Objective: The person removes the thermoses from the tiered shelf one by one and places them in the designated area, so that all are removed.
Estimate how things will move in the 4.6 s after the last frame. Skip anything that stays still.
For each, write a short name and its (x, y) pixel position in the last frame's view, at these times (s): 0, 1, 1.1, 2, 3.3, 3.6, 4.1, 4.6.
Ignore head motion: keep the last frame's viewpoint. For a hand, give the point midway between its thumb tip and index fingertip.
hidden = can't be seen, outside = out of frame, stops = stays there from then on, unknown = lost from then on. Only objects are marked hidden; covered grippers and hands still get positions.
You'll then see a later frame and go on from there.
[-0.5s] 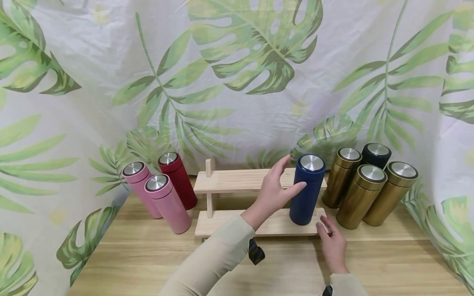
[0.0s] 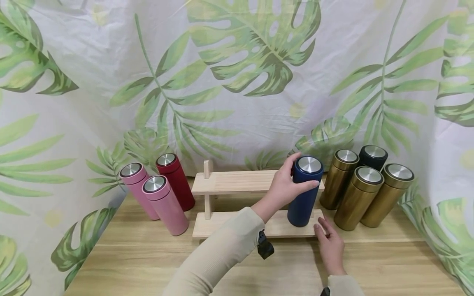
dark blue thermos: (304, 192) (296, 192) (292, 192) (247, 197) (169, 210) (142, 219) (122, 223) (124, 221)
left hand: (299, 166) (290, 171) (287, 172) (237, 177) (154, 185) (121, 193) (100, 199) (101, 200)

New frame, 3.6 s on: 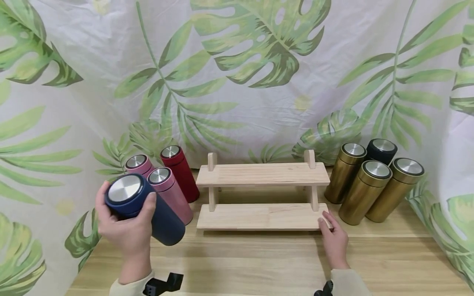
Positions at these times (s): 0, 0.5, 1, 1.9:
dark blue thermos: (147, 210) (128, 215) (129, 212) (140, 209)
left hand: (126, 186) (105, 191) (107, 192) (120, 190)

